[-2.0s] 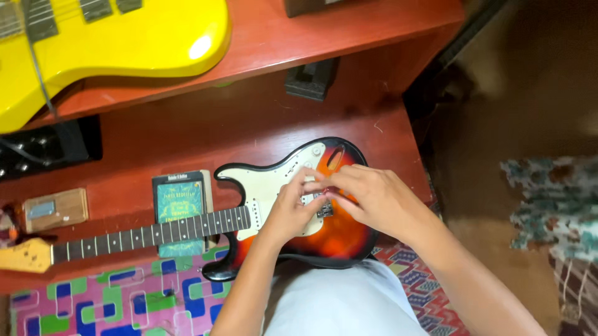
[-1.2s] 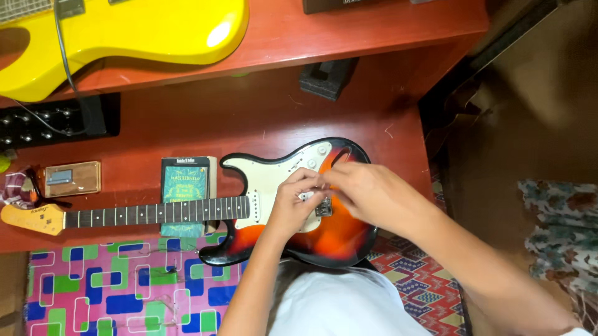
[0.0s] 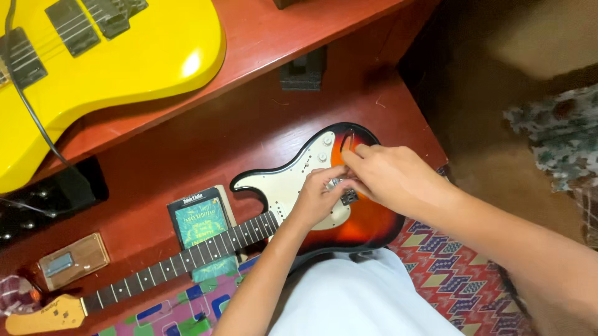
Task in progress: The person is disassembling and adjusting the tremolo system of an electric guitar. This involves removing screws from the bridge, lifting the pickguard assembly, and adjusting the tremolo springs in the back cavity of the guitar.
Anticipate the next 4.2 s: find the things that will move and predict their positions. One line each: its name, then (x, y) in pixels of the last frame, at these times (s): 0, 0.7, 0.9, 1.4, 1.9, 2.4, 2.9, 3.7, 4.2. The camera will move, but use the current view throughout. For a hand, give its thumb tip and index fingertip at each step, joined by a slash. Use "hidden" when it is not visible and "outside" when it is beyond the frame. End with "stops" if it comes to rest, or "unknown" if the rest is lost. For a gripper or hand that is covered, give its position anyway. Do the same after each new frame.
right hand: (357, 179)/(359, 170) (349, 170)/(366, 172) (356, 175)/(356, 172) (357, 174)/(358, 173) (356, 172)/(359, 173) (360, 164)/(362, 166) (363, 174)/(366, 174) (361, 173)/(360, 168) (363, 183)/(363, 174)

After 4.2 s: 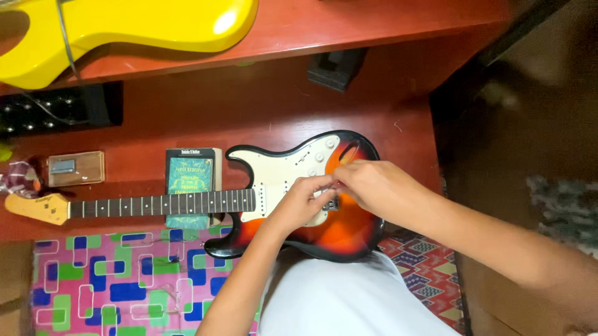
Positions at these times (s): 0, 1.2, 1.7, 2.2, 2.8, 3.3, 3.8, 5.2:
sunburst electric guitar with black back: (267, 199) (281, 201) (275, 201) (233, 195) (233, 200) (250, 177) (261, 181) (263, 177)
red-handled screwdriver: hidden (153, 145) (139, 154) stops
left hand: (333, 191)/(344, 186) (147, 155)/(148, 155) (143, 215)/(154, 189) (116, 231)/(118, 208) (115, 229)/(107, 219) (142, 209)/(129, 196) (159, 205)/(142, 193) (164, 207)/(163, 199)
right hand: (344, 194)/(347, 186) (247, 247)/(219, 230) (237, 248)/(226, 235) (162, 248)/(167, 241) (160, 182)/(163, 156) (182, 144)/(188, 136) (198, 153)/(208, 141) (282, 182)/(286, 173)

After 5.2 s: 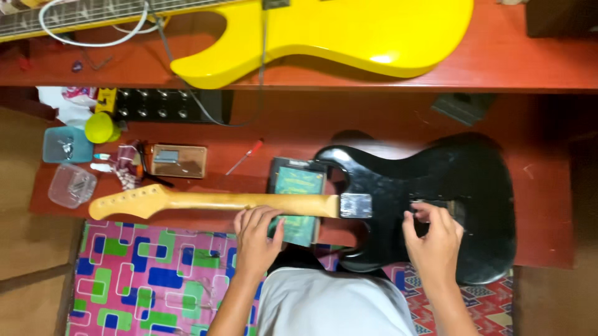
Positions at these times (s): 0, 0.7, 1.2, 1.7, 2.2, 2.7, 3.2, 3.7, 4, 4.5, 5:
red-handled screwdriver: (246, 157) (246, 157) (246, 157) (246, 157) (246, 157) (246, 157) (246, 157) (246, 157) (246, 154) (298, 174) (481, 231)
gray metal tremolo block: (166, 156) (162, 160) (159, 164) (334, 233) (467, 234) (463, 216) (448, 207) stops
left hand: (281, 222)/(281, 214) (115, 201)/(118, 201) (100, 171)/(103, 150) (319, 232)/(326, 229) (473, 246)/(465, 210) (460, 225)/(455, 210) (412, 216)/(413, 204) (338, 192)/(344, 187) (243, 161)/(239, 155) (277, 174)/(278, 178) (421, 226)/(422, 207)
right hand: (409, 216)/(415, 207) (174, 156)/(176, 162) (174, 173)/(175, 174) (339, 247)/(340, 220) (472, 254)/(466, 242) (467, 228)/(468, 220) (452, 217)/(453, 211) (450, 219)/(451, 214) (442, 218)/(450, 221) (415, 249)/(416, 236) (512, 233)/(493, 233)

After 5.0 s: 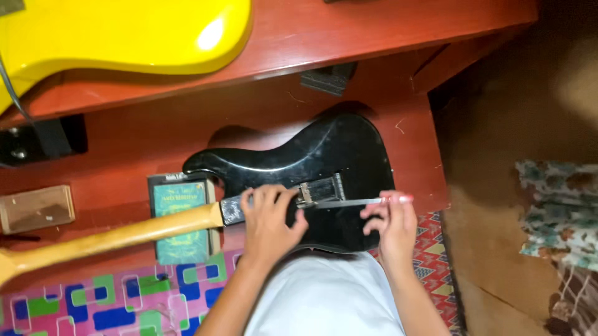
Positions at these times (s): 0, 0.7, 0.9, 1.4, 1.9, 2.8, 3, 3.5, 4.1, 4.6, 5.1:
red-handled screwdriver: (366, 202) (349, 179) (349, 177) (349, 177) (348, 169) (374, 159) (387, 172) (372, 173) (41, 301) outside outside
left hand: (304, 215)/(302, 195) (300, 203)/(297, 186) (301, 203)/(298, 186) (301, 203)/(298, 187) (301, 203)/(298, 186) (300, 202)/(298, 185) (299, 204)/(298, 186) (271, 204)/(272, 191) (30, 324)/(49, 303) outside outside
right hand: (390, 197)/(377, 200) (374, 171)/(364, 171) (375, 171)/(364, 170) (375, 168)/(365, 169) (365, 164)/(369, 150) (396, 159)/(397, 138) (406, 164)/(407, 146) (399, 161)/(399, 143) (39, 302)/(51, 295) outside outside

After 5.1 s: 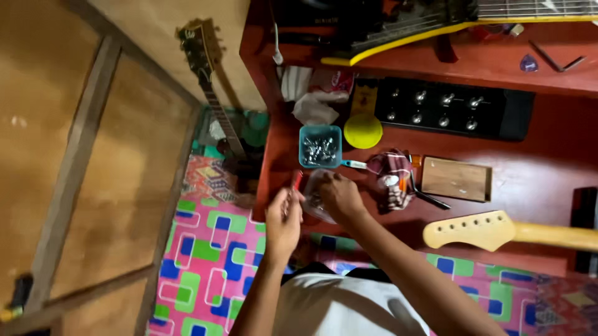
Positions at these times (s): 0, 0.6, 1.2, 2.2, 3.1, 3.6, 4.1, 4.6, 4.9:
red-handled screwdriver: (293, 188) (301, 212) (316, 223) outside outside outside outside outside outside
metal tremolo spring: hidden hidden (326, 177) outside outside outside outside outside outside
left hand: (289, 192)/(299, 198) (298, 220)/(301, 225) (314, 226)/(319, 225) outside outside outside outside outside outside
right hand: (329, 187)/(323, 187) (327, 190)/(326, 198) (329, 192)/(336, 187) outside outside outside outside outside outside

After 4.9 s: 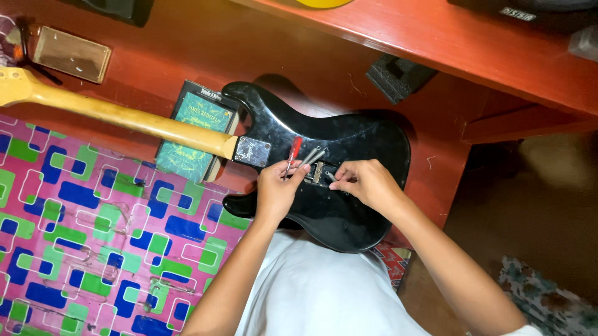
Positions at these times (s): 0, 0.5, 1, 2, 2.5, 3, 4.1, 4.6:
red-handled screwdriver: (292, 159) (303, 158) (305, 159) (306, 159) (306, 162) (299, 160) (309, 151) (341, 163)
metal tremolo spring: (316, 158) (323, 159) (326, 160) (327, 162) (327, 164) (321, 163) (333, 161) (363, 164)
metal tremolo spring: (310, 156) (319, 157) (321, 158) (321, 160) (322, 161) (316, 160) (326, 156) (358, 162)
left hand: (308, 165)/(305, 162) (316, 166)/(312, 162) (316, 168)/(314, 165) (315, 169)/(313, 165) (316, 170)/(314, 166) (309, 172)/(307, 166) (317, 164)/(317, 159) (353, 174)/(352, 168)
right hand: (334, 188)/(337, 181) (332, 183)/(333, 183) (339, 186)/(335, 184) (345, 185)/(340, 184) (340, 185)/(336, 184) (355, 176)/(354, 171) (354, 191)/(355, 179) (361, 170)/(362, 164)

